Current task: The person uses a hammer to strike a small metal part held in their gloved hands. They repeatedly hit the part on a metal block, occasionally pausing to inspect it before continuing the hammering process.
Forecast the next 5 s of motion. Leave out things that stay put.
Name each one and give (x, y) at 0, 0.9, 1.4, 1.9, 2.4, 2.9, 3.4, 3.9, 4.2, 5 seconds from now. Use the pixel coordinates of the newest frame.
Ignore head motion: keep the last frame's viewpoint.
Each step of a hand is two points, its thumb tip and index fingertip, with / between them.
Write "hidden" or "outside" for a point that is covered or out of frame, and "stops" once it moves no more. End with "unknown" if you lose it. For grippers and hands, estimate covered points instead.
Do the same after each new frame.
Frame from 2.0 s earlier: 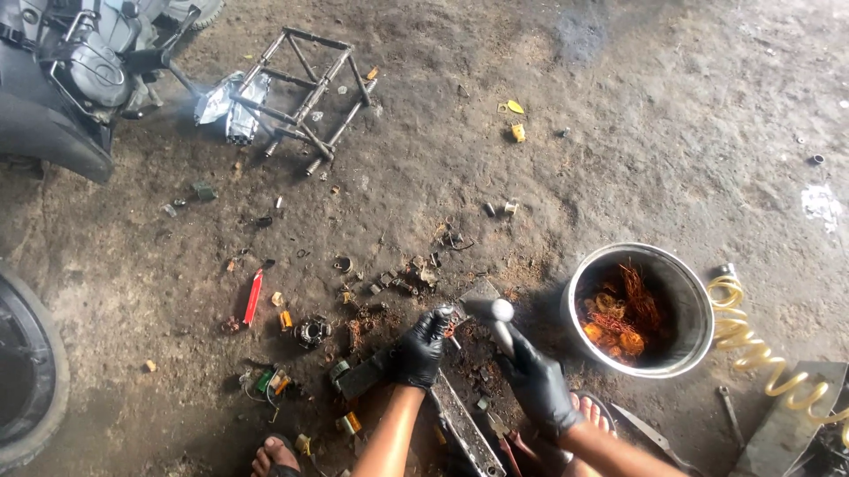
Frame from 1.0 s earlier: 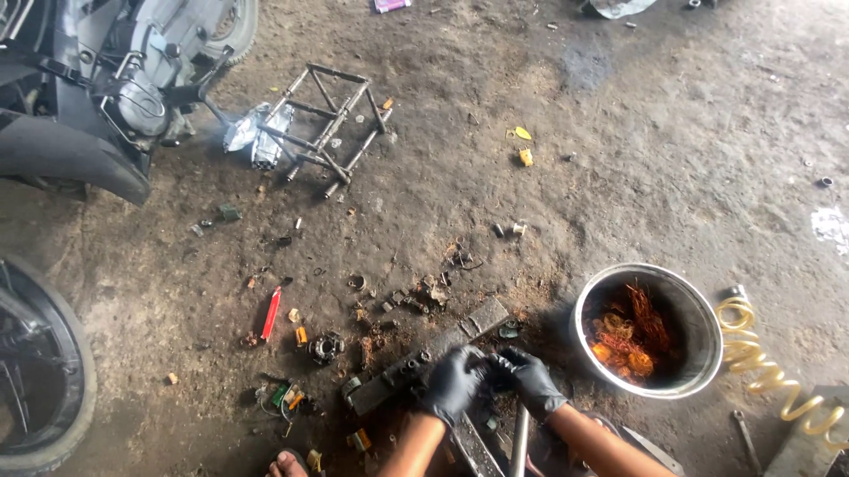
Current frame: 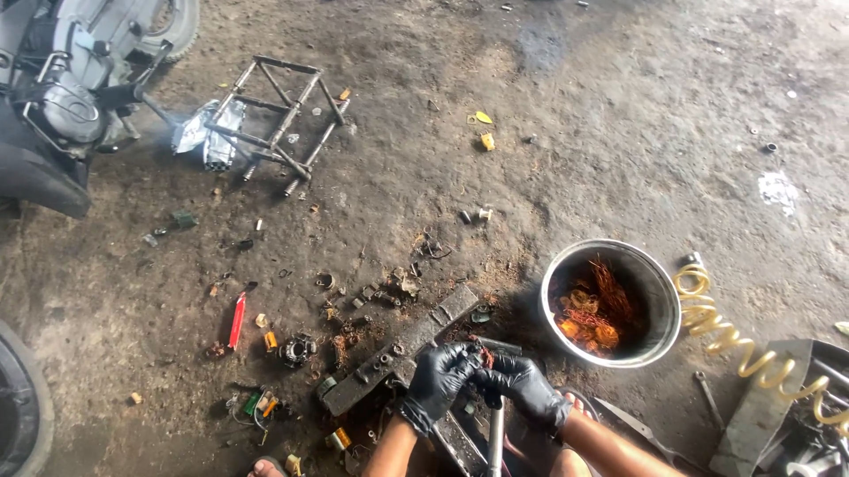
small metal part with copper winding: (484, 356) (485, 356) (478, 357) (469, 344) (474, 336) (467, 378) (489, 406) (452, 401) (444, 418) (445, 431)
left hand: (473, 357)/(477, 358) (474, 357)/(472, 349) (470, 361)/(466, 339) (460, 341)/(453, 341) (460, 348)/(459, 338) (468, 399)/(465, 382) outside/(471, 423) (443, 441)/(443, 418) (412, 410)/(444, 406) (457, 427)/(457, 364)
right hand: (482, 376)/(475, 375) (482, 374)/(475, 353) (479, 373)/(466, 356) (474, 362)/(469, 328) (484, 350)/(476, 333) (488, 355)/(470, 353) (502, 381)/(489, 362) (502, 358)/(481, 356) (505, 373)/(485, 344) (462, 476)/(434, 440)

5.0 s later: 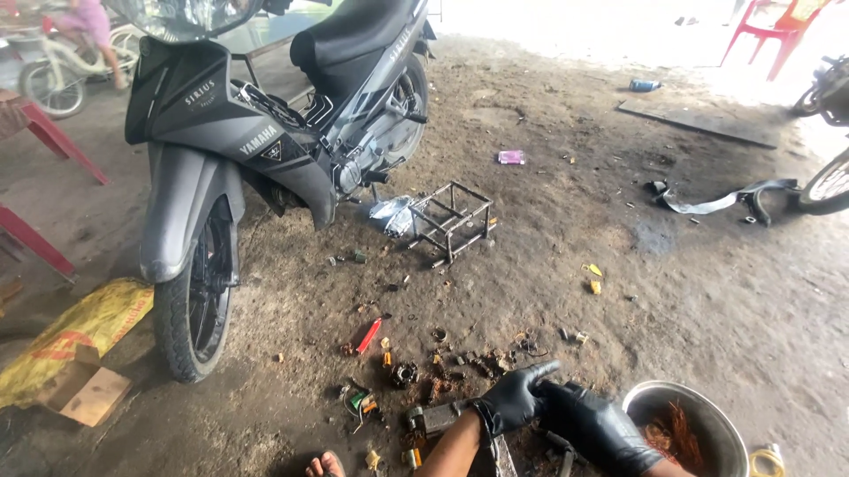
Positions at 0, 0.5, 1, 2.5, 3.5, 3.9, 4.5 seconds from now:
small metal part with copper winding: (541, 394) hidden hidden (562, 379) (540, 366) (533, 362) (576, 372)
left hand: (546, 404)/(556, 360) (539, 394)/(536, 396) (548, 407)/(554, 399) (549, 387)/(557, 389) (576, 407)/(575, 421) (520, 350)/(534, 365) (583, 392)/(561, 365)
right hand: (552, 413)/(536, 388) (553, 402)/(543, 379) (556, 383)/(539, 391) (563, 397)/(567, 355) (574, 424)/(563, 412) (652, 400)/(655, 398) (583, 371)/(568, 363)

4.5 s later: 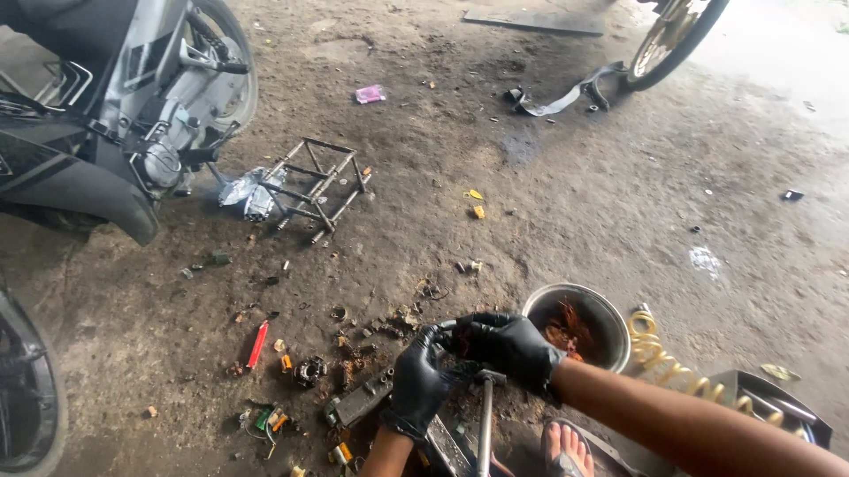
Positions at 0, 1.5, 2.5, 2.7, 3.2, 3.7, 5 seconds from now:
steel hammer: (486, 417) (486, 417) (486, 417) (486, 417) (486, 417) (486, 417) (500, 384)
small metal part with copper winding: (459, 341) (455, 330) (434, 335) (429, 340) (428, 335) (430, 334) (429, 342)
short steel punch: hidden hidden (400, 393) (402, 387) (422, 389) (435, 366) (417, 338)
left hand: (473, 354)/(449, 330) (443, 355)/(438, 340) (368, 361)/(383, 368) (376, 348)/(389, 360) (402, 334)/(416, 340) (418, 334)/(430, 336) (420, 345)/(420, 334)
right hand: (472, 329)/(458, 324) (462, 350)/(459, 337) (438, 339)/(436, 333) (430, 346)/(425, 339) (438, 406)/(428, 397) (447, 378)/(441, 375) (491, 406)/(496, 420)

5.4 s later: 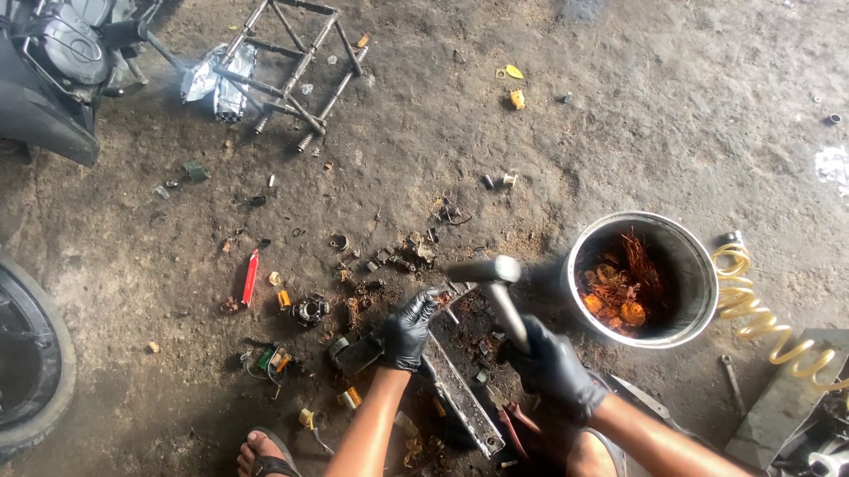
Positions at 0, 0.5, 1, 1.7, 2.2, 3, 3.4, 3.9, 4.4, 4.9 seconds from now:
steel hammer: (507, 309) (455, 318) (447, 313) (451, 326) (436, 317) (461, 309) (481, 312) (479, 321) (484, 310) (444, 290)
short steel punch: (435, 294) hidden hidden hidden hidden (428, 298) (425, 291) (420, 284) (431, 289) (431, 290)
left hand: (433, 303)/(434, 291) (434, 307)/(433, 306) (434, 308)/(434, 309) (435, 311)/(437, 308) (430, 313)/(433, 309) (427, 304)/(430, 300) (425, 297)/(428, 291) (416, 305)/(418, 286) (429, 299)/(435, 288) (426, 312)/(430, 298)
right hand: (526, 333)/(507, 331) (486, 328)/(487, 361) (487, 325)/(480, 357) (486, 358)/(487, 342) (482, 342)/(478, 338) (489, 336)/(486, 341) (497, 349)/(504, 346) (498, 359)/(502, 353) (499, 347)/(507, 343) (477, 327)/(477, 324)

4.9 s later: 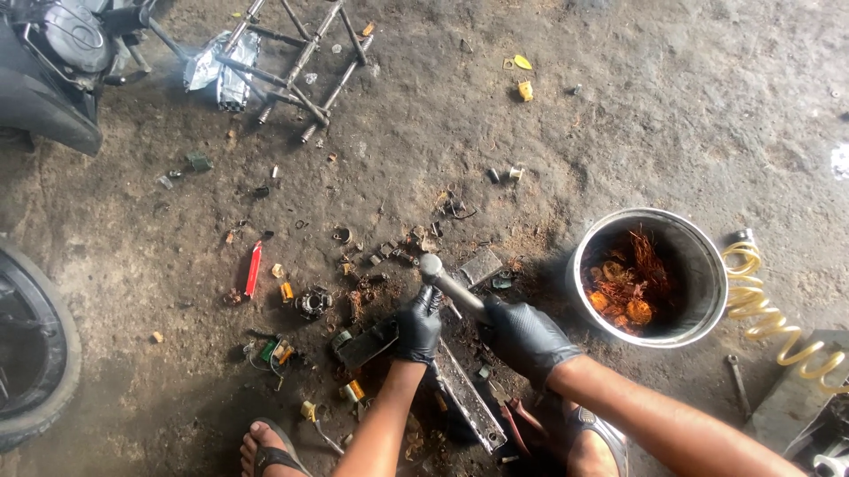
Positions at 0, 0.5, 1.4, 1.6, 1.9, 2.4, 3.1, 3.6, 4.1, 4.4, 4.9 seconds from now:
steel hammer: (458, 293) (462, 283) (505, 307) (514, 308) (508, 310) (465, 298) (471, 296) (471, 286) (476, 281) (470, 287) (491, 284)
left hand: (429, 306)/(433, 292) (435, 300)/(440, 285) (426, 284)/(431, 277) (443, 289)/(445, 280) (445, 290)/(447, 282) (442, 292)/(444, 292) (439, 294)/(442, 293) (446, 293)/(449, 286) (445, 288)/(446, 285) (440, 293)/(443, 285) (436, 293)/(438, 285)
right hand: (483, 324)/(482, 321) (482, 316)/(482, 327) (512, 343)/(516, 341) (519, 343)/(524, 340) (516, 347)/(519, 344) (489, 334)/(492, 320) (495, 330)/(496, 316) (495, 320)/(499, 319) (492, 314)/(494, 305) (492, 323)/(497, 320) (501, 325)/(500, 316)

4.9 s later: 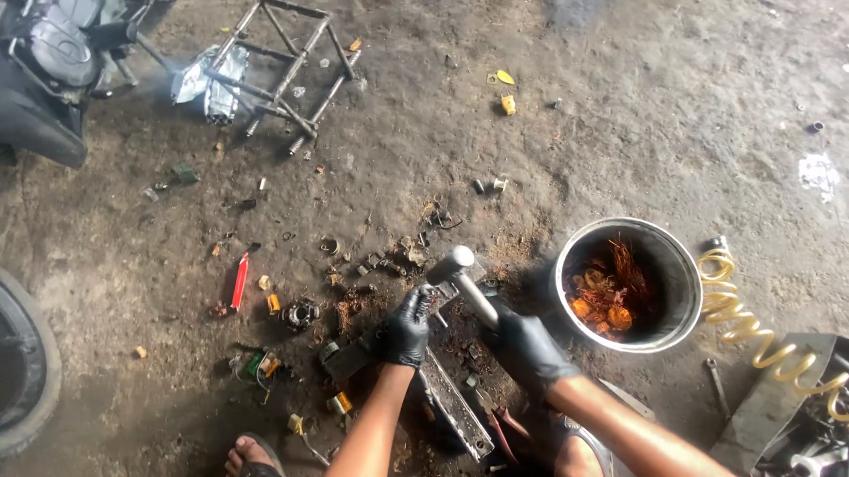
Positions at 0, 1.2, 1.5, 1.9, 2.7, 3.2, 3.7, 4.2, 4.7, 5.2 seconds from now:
steel hammer: (474, 291) (453, 297) (449, 302) (449, 299) (485, 302) (499, 346) (462, 299) (447, 301) (510, 362) (511, 408)
short steel punch: (426, 291) hidden hidden hidden (407, 289) (420, 289) (425, 290) (429, 301) (435, 314) (424, 313)
left hand: (423, 303)/(424, 295) (423, 296)/(422, 290) (424, 298)/(424, 288) (431, 296)/(430, 288) (403, 295)/(408, 286) (413, 304)/(419, 285) (421, 299)/(422, 286) (418, 303)/(421, 288) (424, 311)/(423, 306) (414, 315)/(418, 292)
right hand: (484, 331)/(484, 323) (470, 334)/(475, 323) (471, 335)/(472, 327) (474, 331)/(470, 312) (490, 338)/(494, 331) (503, 411)/(529, 377) (479, 326)/(471, 329) (471, 319)/(469, 339) (529, 376)/(540, 366) (477, 342)/(473, 325)

